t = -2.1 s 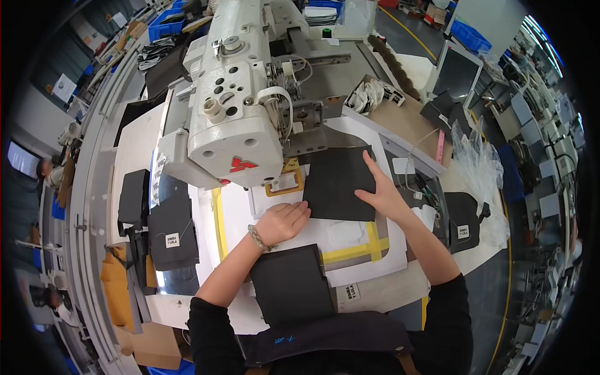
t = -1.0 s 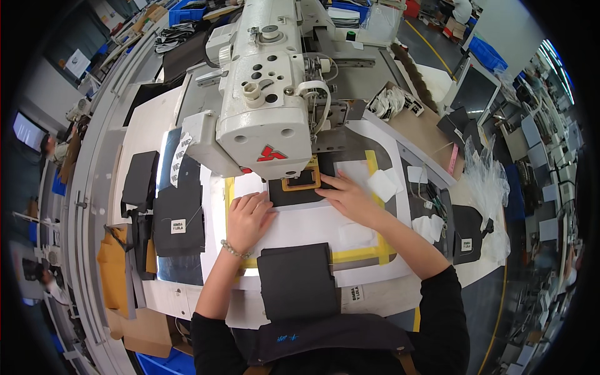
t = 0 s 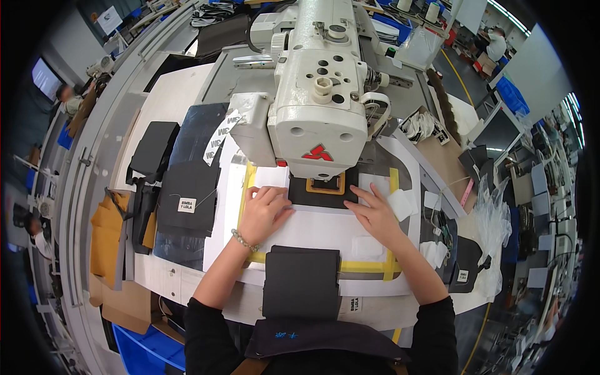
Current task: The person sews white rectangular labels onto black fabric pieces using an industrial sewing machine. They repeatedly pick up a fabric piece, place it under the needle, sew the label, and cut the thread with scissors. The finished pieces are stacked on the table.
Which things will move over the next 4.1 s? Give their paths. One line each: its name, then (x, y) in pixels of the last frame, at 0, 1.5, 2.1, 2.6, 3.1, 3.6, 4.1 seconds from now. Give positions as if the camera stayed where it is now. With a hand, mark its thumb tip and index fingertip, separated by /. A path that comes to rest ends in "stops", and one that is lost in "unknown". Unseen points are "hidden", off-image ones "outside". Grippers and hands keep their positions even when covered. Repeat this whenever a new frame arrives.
right hand: (357, 212)/(347, 205) (357, 206)/(353, 195) (355, 203)/(353, 189) (355, 205)/(352, 191) (353, 227)/(349, 211) (374, 242)/(377, 226) (354, 315)/(353, 307)

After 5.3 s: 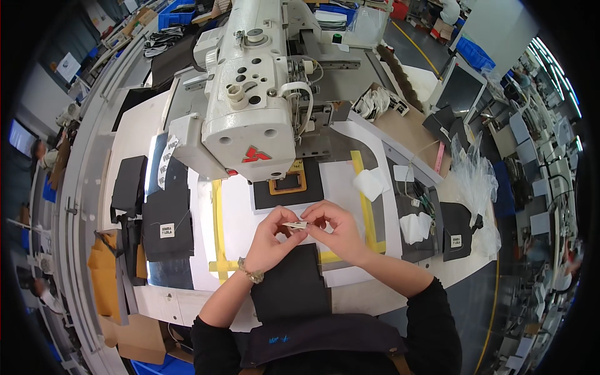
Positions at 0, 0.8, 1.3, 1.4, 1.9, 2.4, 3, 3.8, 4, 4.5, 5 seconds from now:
white printed label: (295, 225) (337, 235) (357, 269) (351, 276) (365, 278) (375, 279) (358, 293) (355, 296) stops
left hand: (304, 235)/(296, 222) (232, 283)/(208, 258) (233, 289)/(199, 266) (236, 294)/(205, 269) (252, 327)/(262, 308) (251, 329)/(265, 308) (246, 330)/(265, 312) (239, 326)/(255, 315) (239, 323)/(254, 315) (237, 318)/(255, 312) (238, 323)/(255, 308)
right hand: (306, 230)/(307, 223) (347, 235)/(346, 228) (364, 267)/(366, 269) (359, 273)/(361, 276) (372, 279)/(374, 277) (378, 279)/(382, 265) (352, 280)/(353, 272) (356, 290)/(357, 285) (358, 293)/(358, 288) (357, 301)/(358, 299) (352, 294)/(353, 291)

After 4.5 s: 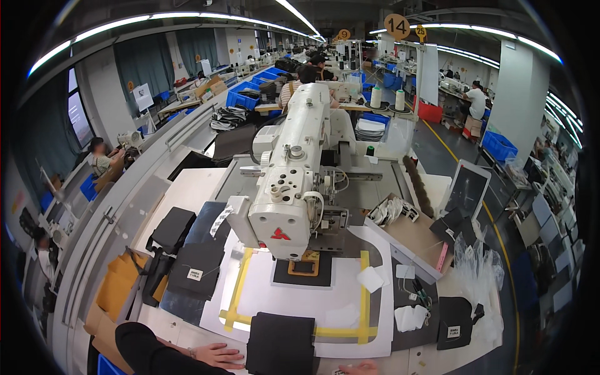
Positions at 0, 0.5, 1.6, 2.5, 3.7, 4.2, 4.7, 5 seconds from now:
white printed label: (337, 372) (339, 368) (294, 278) (300, 274) stops
left hand: (225, 367)/(244, 367) (224, 373)/(245, 363) (284, 281)/(289, 280) (288, 289)/(294, 284) (291, 292)/(292, 269) (293, 291)/(286, 264) stops
right hand: outside (339, 371)/(341, 368) (299, 286)/(296, 280) (308, 284)/(305, 279) (309, 291)/(305, 274) (308, 292)/(300, 272) unknown

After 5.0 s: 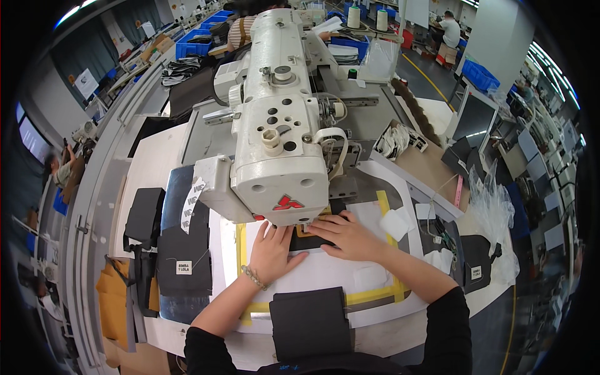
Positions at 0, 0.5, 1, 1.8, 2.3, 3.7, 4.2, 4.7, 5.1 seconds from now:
left hand: (305, 254)/(290, 224) (302, 256)/(290, 225) (298, 244)/(289, 216) (296, 248)/(285, 222) (279, 253)/(282, 233) (285, 242)/(296, 233) (284, 242)/(295, 234) (277, 235)/(282, 226) (277, 236)/(283, 228)
right hand: (324, 248)/(310, 229) (323, 249)/(310, 231) (321, 235)/(308, 220) (328, 240)/(316, 228) (317, 251)/(307, 242) (313, 250)/(310, 241) (312, 249)/(306, 241) (318, 236)/(311, 233) (319, 237)/(309, 233)

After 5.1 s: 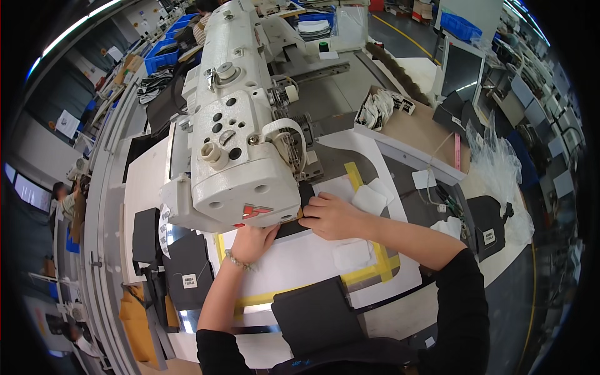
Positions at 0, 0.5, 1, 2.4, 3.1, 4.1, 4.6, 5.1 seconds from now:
black fabric piece: (291, 225) (302, 222) (303, 222) (299, 247) (303, 245) (264, 283) (256, 285) (188, 265)
white printed label: hidden (302, 215) (300, 216) (304, 253) (303, 254) (284, 284) (240, 278) (196, 269)
thread scissors: (447, 200) (447, 200) (447, 200) (447, 200) (445, 197) (302, 240) (306, 232) (372, 209)
left hand: (274, 231)/(278, 222) (279, 245)/(281, 227) (285, 240)/(284, 238) (284, 281)/(292, 272) (272, 282)/(274, 273) (297, 321)/(302, 313) (251, 299)/(251, 294) (173, 291)/(171, 288)
right hand: (314, 225)/(303, 223) (340, 230)/(332, 226) (343, 221)/(342, 222) (361, 272)/(353, 257) (447, 203)/(450, 195) (319, 236)/(300, 232) (319, 237)/(307, 225) (372, 216)/(367, 197)

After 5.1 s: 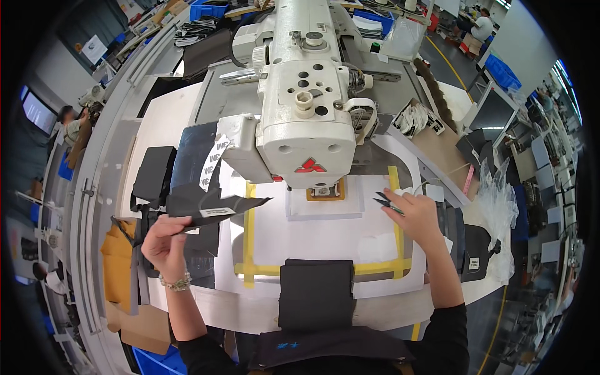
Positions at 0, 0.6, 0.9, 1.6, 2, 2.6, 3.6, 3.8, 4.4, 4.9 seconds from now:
black fabric piece: (211, 206) (195, 211) (196, 206) (193, 221) stops
white printed label: (217, 212) (197, 216) (198, 211) (192, 233) stops
thread scissors: (388, 203) (447, 202) (445, 202) (439, 203) (434, 208) (427, 216) stops
translucent white backing square: (434, 193) (434, 193) (434, 193) (434, 193) (434, 193) (436, 194) (340, 231) (332, 237) (334, 209) (327, 197)
left hand: (181, 230)/(180, 227) (188, 239)/(179, 226) (219, 226)/(221, 212) (210, 255)/(203, 247) (245, 250)/(243, 242) (284, 246)/(284, 237) (319, 239)/(322, 222) (319, 241)/(323, 232) (319, 234)/(329, 213) (321, 234)/(320, 200)
right hand: (385, 211)/(387, 192) (445, 205)/(450, 192) (444, 204)/(449, 193) (439, 205)/(444, 195) (435, 209)/(437, 201) (442, 197)/(444, 196) (342, 242)/(348, 227) (342, 240)/(343, 232) (345, 211)/(344, 209) (339, 218)/(340, 203)

